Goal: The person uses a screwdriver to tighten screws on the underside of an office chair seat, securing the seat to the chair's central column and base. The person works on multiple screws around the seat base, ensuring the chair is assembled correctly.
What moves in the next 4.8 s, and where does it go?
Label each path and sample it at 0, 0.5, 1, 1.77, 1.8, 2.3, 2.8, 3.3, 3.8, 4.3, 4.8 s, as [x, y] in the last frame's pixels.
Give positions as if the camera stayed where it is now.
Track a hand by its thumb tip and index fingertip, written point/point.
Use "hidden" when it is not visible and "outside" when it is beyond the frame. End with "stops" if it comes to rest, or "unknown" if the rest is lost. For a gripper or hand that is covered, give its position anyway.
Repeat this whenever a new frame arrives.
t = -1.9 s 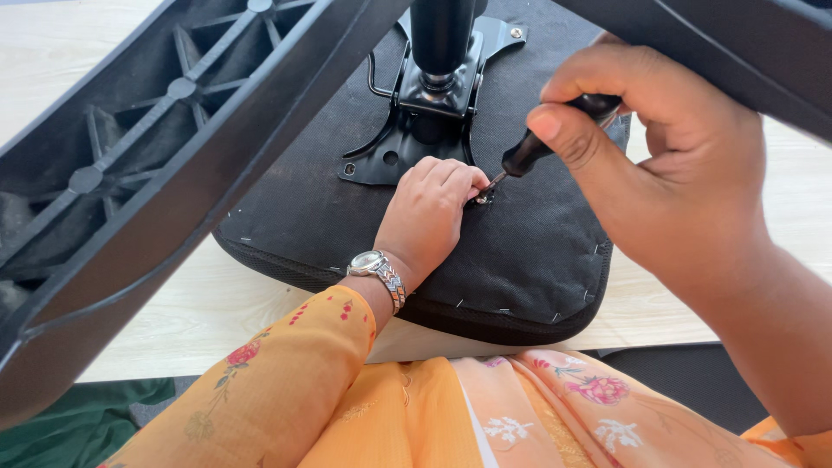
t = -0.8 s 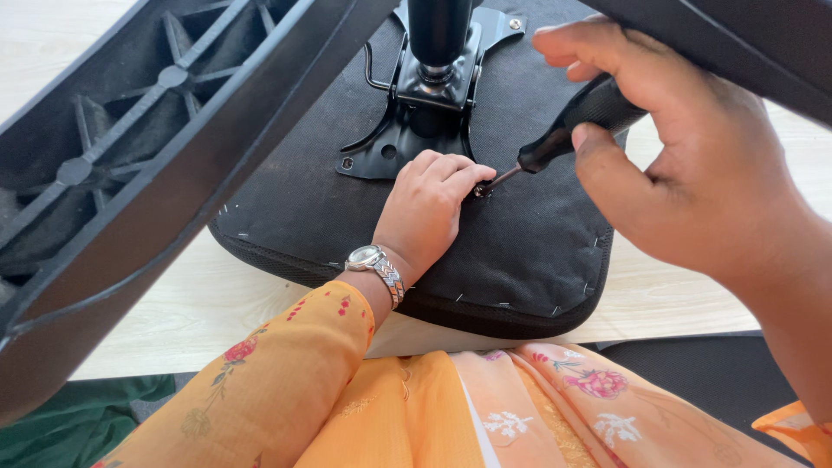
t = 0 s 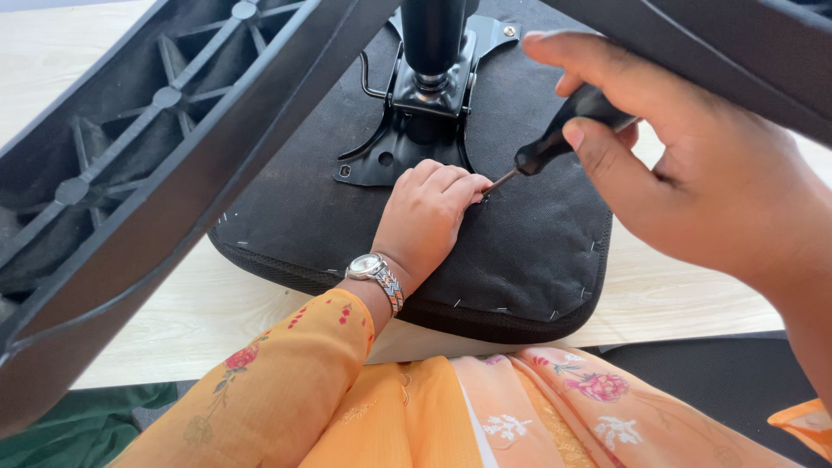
black-handled screwdriver: [555, 139] [561, 148] [565, 138] [560, 111] [558, 112] [567, 122] [574, 136] [567, 130] [580, 140] [569, 141] [574, 145]
left hand: [476, 197]/[487, 186] [473, 195]/[480, 183] [470, 193]/[478, 183] [471, 197]/[480, 191] [472, 196]/[480, 190] [473, 201]/[478, 194] stops
right hand: [576, 138]/[546, 52] [606, 161]/[583, 131] [567, 131]/[569, 87] [619, 79]/[613, 85] [619, 81]/[616, 92] [623, 88]/[633, 98] [610, 115]/[620, 92] [623, 117]/[612, 76] [614, 111]/[645, 126] [589, 137]/[612, 79] [605, 154]/[600, 94]

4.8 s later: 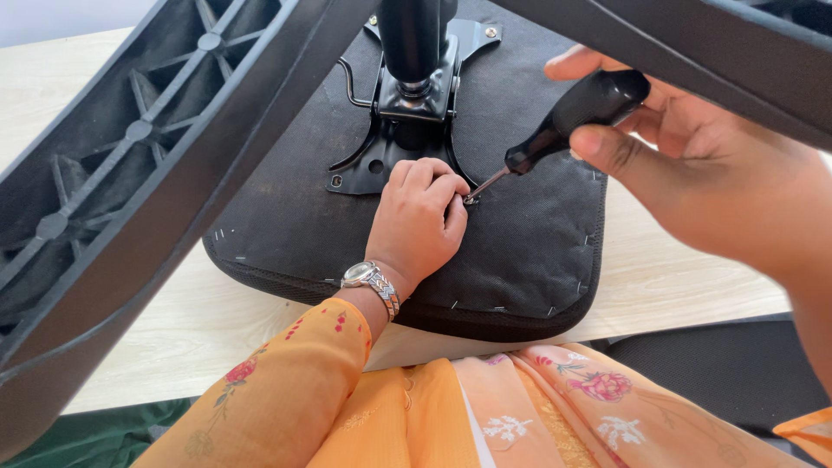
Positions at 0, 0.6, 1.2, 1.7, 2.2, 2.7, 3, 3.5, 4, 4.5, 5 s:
black-handled screwdriver: [547, 137] [547, 129] [543, 120] [550, 125] [546, 124] [549, 128] [549, 125] [546, 124] [548, 133] [560, 135] [551, 124]
right hand: [578, 143]/[569, 85] [596, 113]/[586, 62] [576, 110]/[581, 86] [579, 118]/[586, 64] [579, 107]/[591, 79] [593, 107]/[589, 58] [574, 116]/[582, 62] [578, 98]/[582, 64] [573, 109]/[583, 67] [589, 114]/[597, 89] [585, 114]/[585, 76]

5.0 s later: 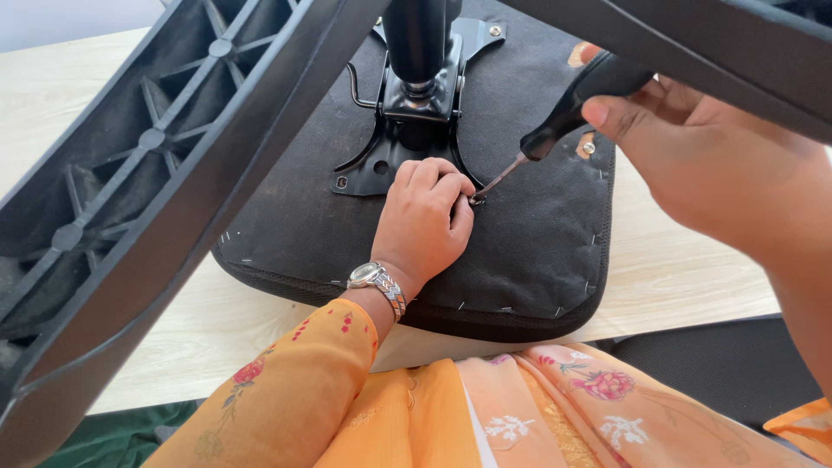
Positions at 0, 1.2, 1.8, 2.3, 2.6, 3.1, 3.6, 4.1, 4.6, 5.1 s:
black-handled screwdriver: [558, 125] [553, 137] [534, 147] [542, 130] [543, 138] [552, 141] [556, 152] [559, 144] [607, 137] [557, 179]
right hand: [593, 115]/[592, 76] [578, 132]/[592, 85] [551, 177]/[538, 101] [593, 125]/[571, 78] [586, 149]/[573, 65] [582, 133]/[594, 72] [621, 163]/[598, 109] [597, 149]/[602, 99] [672, 131]/[681, 78] [584, 191]/[608, 173]

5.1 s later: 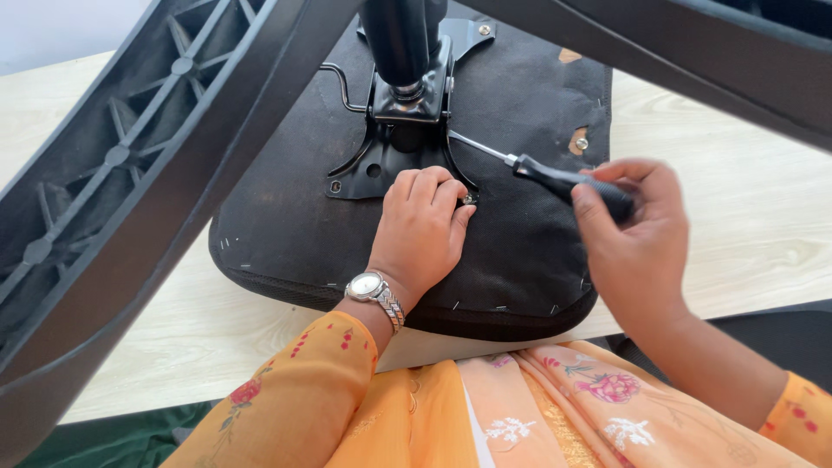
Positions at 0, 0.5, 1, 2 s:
black-handled screwdriver: [551, 178] [541, 186] [539, 186] [503, 200]
right hand: [579, 189]/[603, 171] [557, 203]/[574, 191] [556, 206]/[572, 195] [508, 224]/[514, 189]

